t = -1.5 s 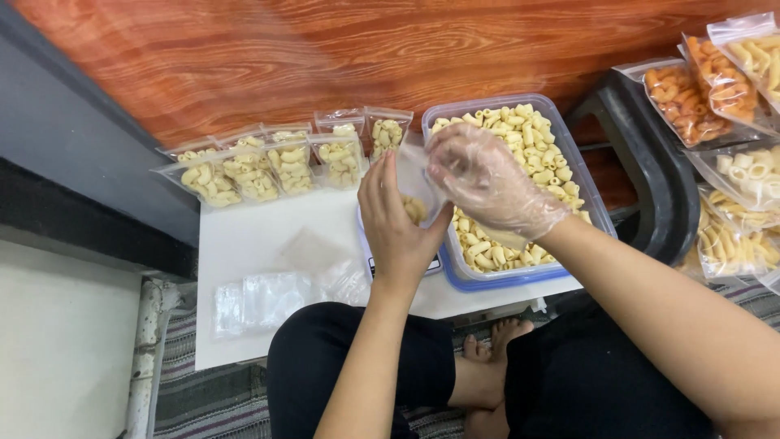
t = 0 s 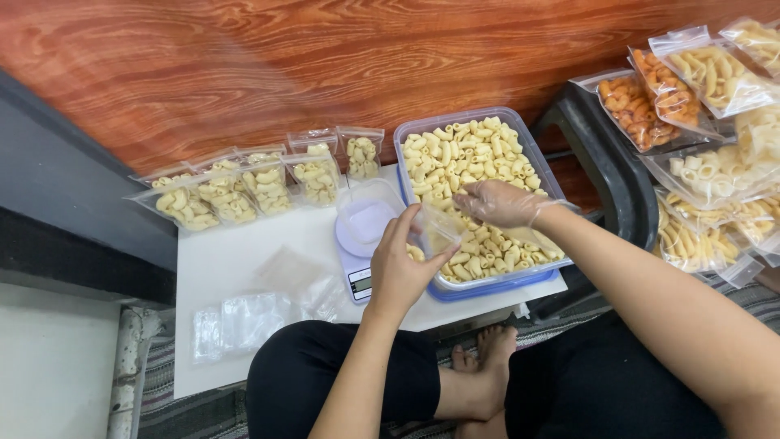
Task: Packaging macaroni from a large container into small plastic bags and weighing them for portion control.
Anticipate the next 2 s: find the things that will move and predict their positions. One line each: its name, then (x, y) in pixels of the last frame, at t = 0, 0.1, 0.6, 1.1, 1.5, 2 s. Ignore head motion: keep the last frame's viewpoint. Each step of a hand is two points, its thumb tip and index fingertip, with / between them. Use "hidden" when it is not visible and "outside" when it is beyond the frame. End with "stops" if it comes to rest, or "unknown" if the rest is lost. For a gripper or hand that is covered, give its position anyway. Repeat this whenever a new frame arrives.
left hand: (457, 250)/(418, 205) (457, 248)/(422, 206) (465, 245)/(432, 205) (466, 239)/(425, 202) (468, 236)/(414, 197) (453, 236)/(406, 206)
right hand: (455, 196)/(468, 215) (456, 174)/(467, 204) (460, 191)/(470, 217) (460, 204)/(450, 209) (464, 169)/(459, 198) (455, 204)/(442, 199)

